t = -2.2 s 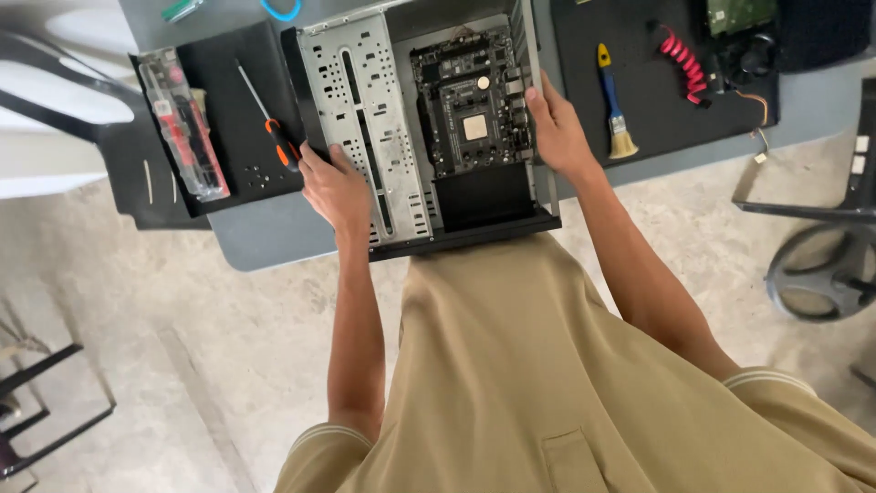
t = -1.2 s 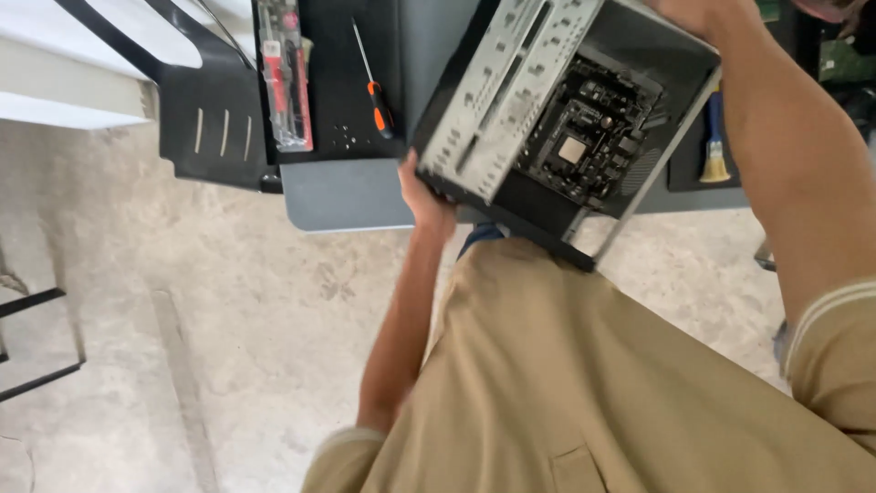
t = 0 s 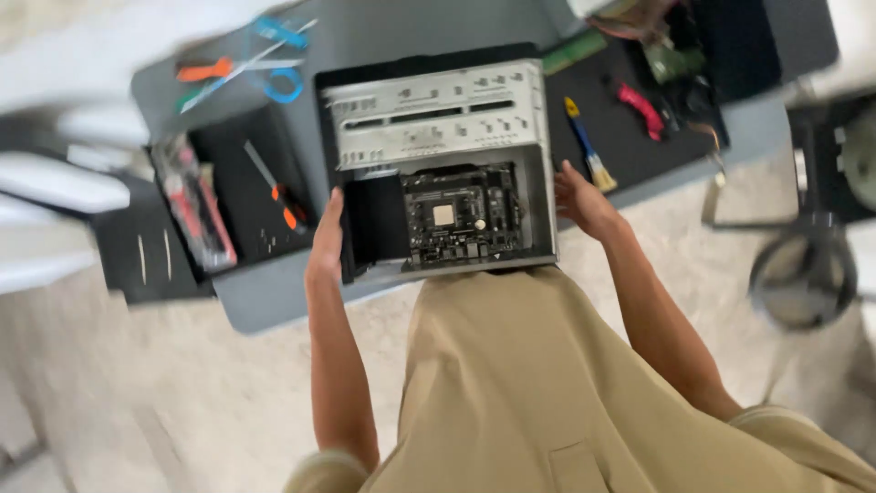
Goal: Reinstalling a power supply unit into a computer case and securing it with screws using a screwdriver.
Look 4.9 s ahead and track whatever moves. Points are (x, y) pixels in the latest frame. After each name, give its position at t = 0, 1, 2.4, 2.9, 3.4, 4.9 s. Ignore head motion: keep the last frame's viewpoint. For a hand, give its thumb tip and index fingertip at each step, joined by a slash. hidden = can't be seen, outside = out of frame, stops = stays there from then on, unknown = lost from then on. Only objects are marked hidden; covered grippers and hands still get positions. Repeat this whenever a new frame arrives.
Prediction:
open computer case: (441, 164) (452, 153) (445, 126) (458, 201) stops
grey power supply unit with cables: (595, 5) (595, 5) (595, 5) outside outside (496, 115)
left hand: (340, 183)/(334, 191) (330, 141)/(336, 142) (351, 225)/(344, 231) (330, 146)/(340, 149) (330, 187)/(325, 179) (477, 209)/(416, 140)
right hand: (558, 156)/(538, 173) (586, 113)/(540, 120) (549, 11)/(545, 7) outside outside (559, 236)/(559, 226)

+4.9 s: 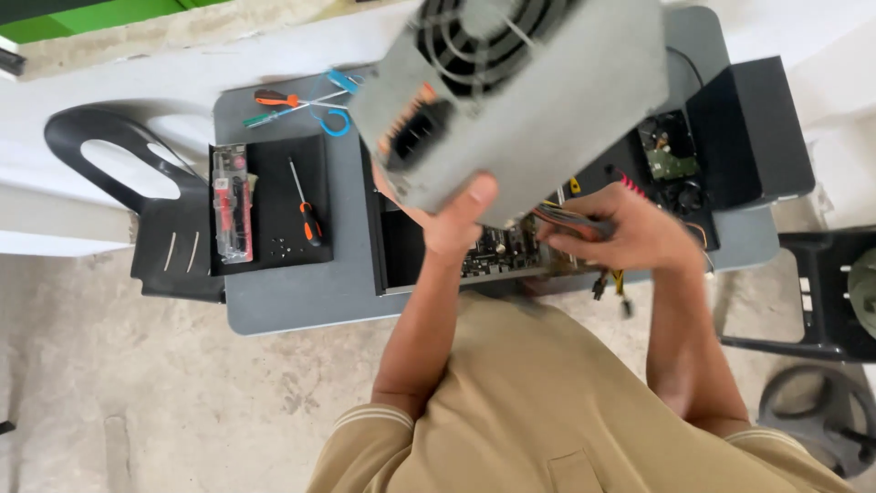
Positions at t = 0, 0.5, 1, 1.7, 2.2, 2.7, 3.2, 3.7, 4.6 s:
grey power supply unit with cables: (513, 89) (544, 122) (397, 158) (392, 213) (426, 221) (439, 217) (424, 222) (413, 227) (407, 243)
left hand: (489, 183)/(453, 121) (482, 306)/(439, 132) (384, 183)/(356, 153) (408, 257)/(323, 198) (432, 258)/(398, 228) (438, 252)/(415, 226) (434, 263)/(387, 239) (432, 261)/(382, 247) (365, 275)/(380, 295)
right hand: (555, 244)/(556, 236) (644, 195)/(659, 136) (577, 155)/(599, 129) (498, 135)/(522, 141) (486, 200)/(498, 195) (476, 201)/(482, 190) (442, 209)/(449, 188) (437, 220)/(444, 209) (430, 220)/(426, 195)

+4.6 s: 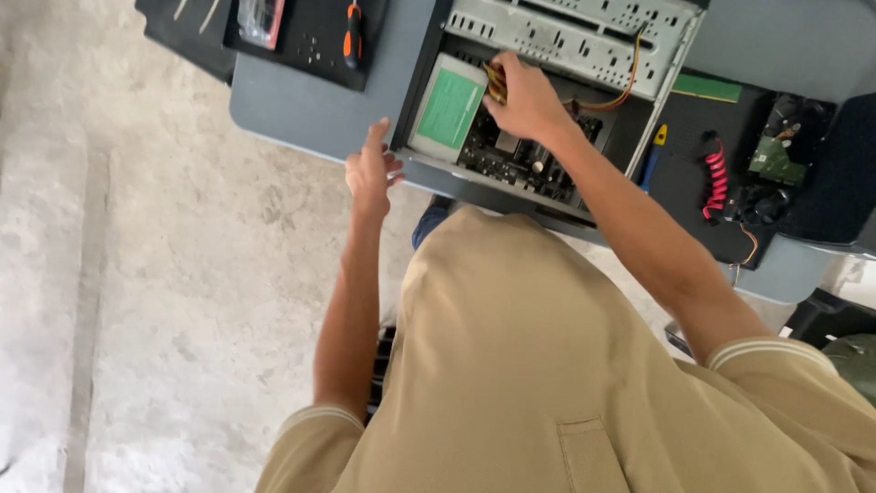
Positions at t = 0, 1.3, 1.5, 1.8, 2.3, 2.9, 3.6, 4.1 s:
grey power supply unit with cables: (448, 110) (449, 99) (442, 102) (434, 112) (435, 107) (452, 93) (437, 96) (425, 90)
left hand: (385, 124)/(393, 154) (403, 129)/(407, 136) (399, 130)/(403, 140) (396, 131)/(402, 143) (426, 119)/(405, 106) (479, 128)/(463, 63) (476, 123)/(455, 60) (422, 98)/(421, 83)
right hand: (482, 97)/(492, 65) (467, 74)/(471, 52) (461, 78)/(469, 54) (447, 94)/(453, 62) (442, 91)/(463, 57) (489, 18)/(482, 25) outside/(414, 19) (616, 92)/(648, 81)

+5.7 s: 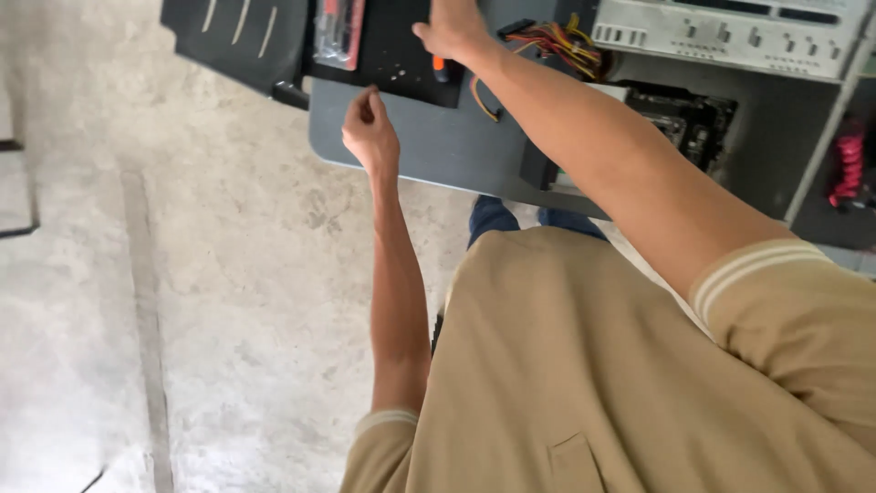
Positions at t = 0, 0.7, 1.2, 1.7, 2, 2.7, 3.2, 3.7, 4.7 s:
grey power supply unit with cables: (602, 99) (602, 99) (602, 99) (602, 99) (602, 99) (573, 126) (566, 121) (558, 116) (545, 112)
orange and black screwdriver: hidden (516, 118) (615, 185) (582, 233) (585, 268) (598, 286) (600, 289) (611, 291) (618, 297)
small screw: (372, 90) (412, 78) (495, 107) (505, 133) (563, 164) (579, 205) (581, 206) (589, 208) (590, 214)
left hand: (369, 94)/(372, 85) (412, 87)/(409, 69) (485, 109)/(492, 92) (495, 128)/(502, 118) (560, 157)/(565, 151) (545, 177)/(604, 110) unknown

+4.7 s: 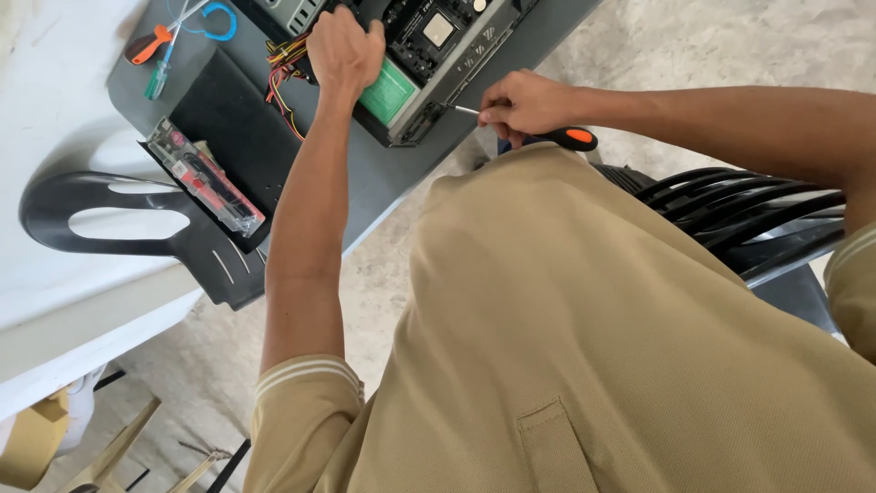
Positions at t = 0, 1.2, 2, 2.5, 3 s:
grey power supply unit with cables: (385, 89) (394, 83) (399, 77) stops
orange and black screwdriver: (527, 126) (505, 141) (491, 153) stops
small screw: (449, 105) (438, 97) (431, 99) stops
left hand: (376, 17)/(351, 40) (376, 8)/(354, 4) outside/(360, 1) outside/(365, 10) outside/(364, 16)
right hand: (483, 117)/(489, 133) (474, 114)/(473, 135) (451, 115)/(458, 118) (451, 112)/(452, 124) (438, 117)/(452, 118)

